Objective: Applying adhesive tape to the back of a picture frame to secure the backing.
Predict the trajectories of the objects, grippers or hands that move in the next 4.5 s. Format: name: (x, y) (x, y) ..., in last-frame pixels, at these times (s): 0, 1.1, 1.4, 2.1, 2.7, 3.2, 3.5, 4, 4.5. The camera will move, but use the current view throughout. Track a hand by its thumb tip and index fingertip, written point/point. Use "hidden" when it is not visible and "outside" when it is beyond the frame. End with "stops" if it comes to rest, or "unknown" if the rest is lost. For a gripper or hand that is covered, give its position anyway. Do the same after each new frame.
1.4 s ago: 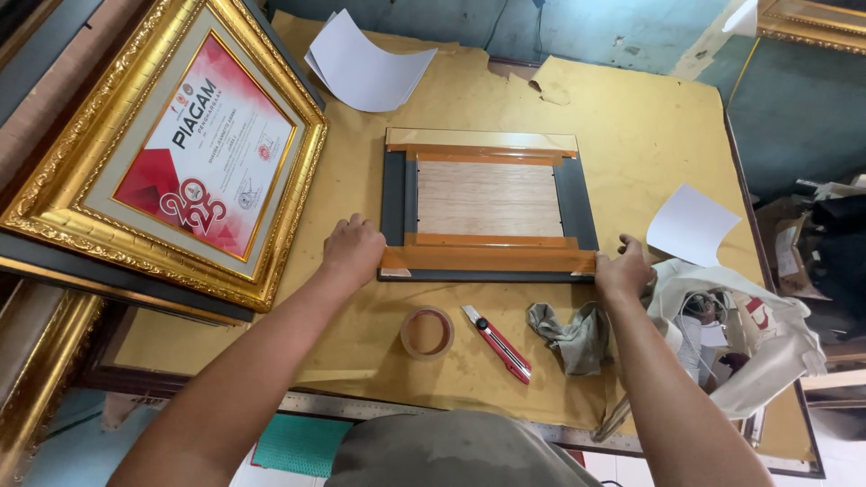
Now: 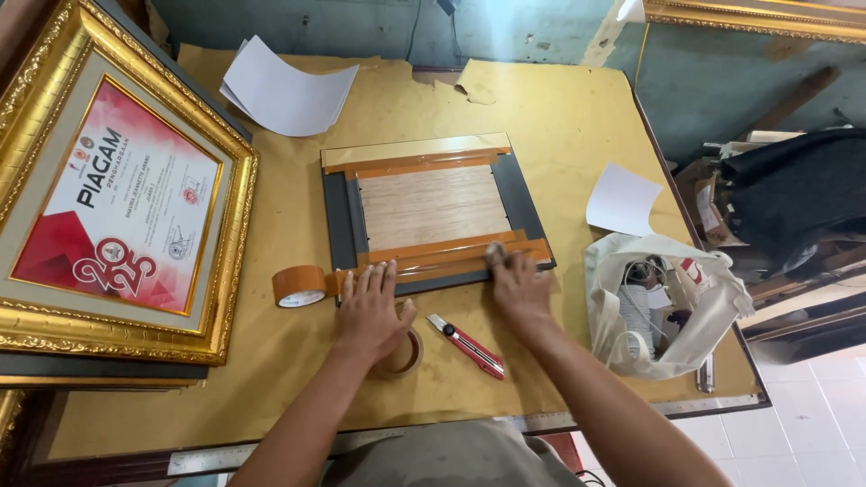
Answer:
grey-green cloth rag: (497, 253) (523, 258) (532, 255) (529, 240) (508, 250) (515, 249) (406, 265) (464, 246) (359, 267)
nearly empty tape roll: (402, 353) (402, 353) (402, 353) (402, 353) (402, 353) (392, 355) (328, 372) stops
left hand: (409, 305)/(395, 265) (451, 302)/(429, 247) (450, 303)/(431, 246) (448, 305)/(430, 245) (447, 310)/(429, 245) (413, 374)/(410, 337) (341, 361)/(326, 333) (310, 276)/(261, 277) (278, 269)/(247, 280)
right hand: (506, 277)/(492, 254) (526, 276)/(523, 257) (548, 271)/(550, 238) (525, 269)/(516, 244) (504, 281)/(496, 260) (513, 275)/(505, 258) (400, 297)/(392, 285) (456, 299)/(448, 252) (353, 295)/(336, 281)

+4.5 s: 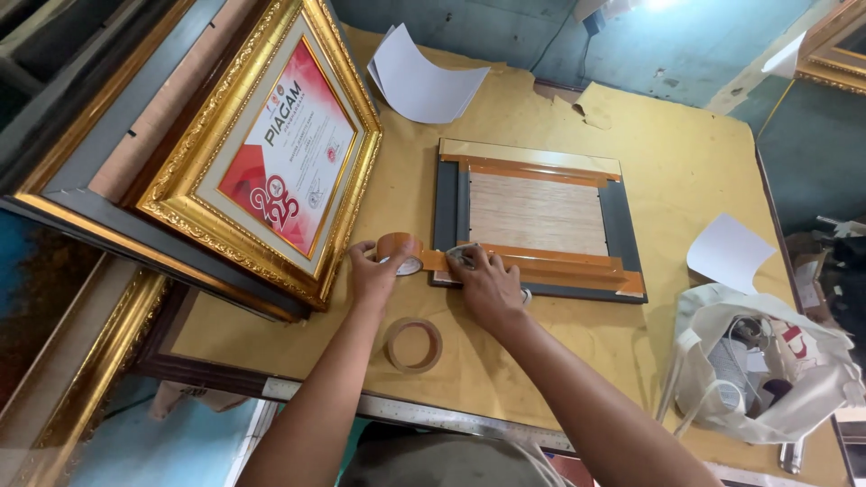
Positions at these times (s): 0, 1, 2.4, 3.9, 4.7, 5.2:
grey-green cloth rag: (461, 256) (437, 270) (476, 268) (454, 260) (608, 266) (584, 255)
left hand: (413, 239)/(372, 243) (420, 247)/(378, 241) (460, 277)/(453, 245) (451, 352)/(448, 314) (471, 348)/(458, 306) (539, 300)/(526, 256)
right hand: (464, 280)/(449, 263) (444, 303)/(424, 278) (463, 308)/(456, 276) (458, 290)/(438, 269) (608, 295)/(594, 266) (585, 288)/(570, 248)

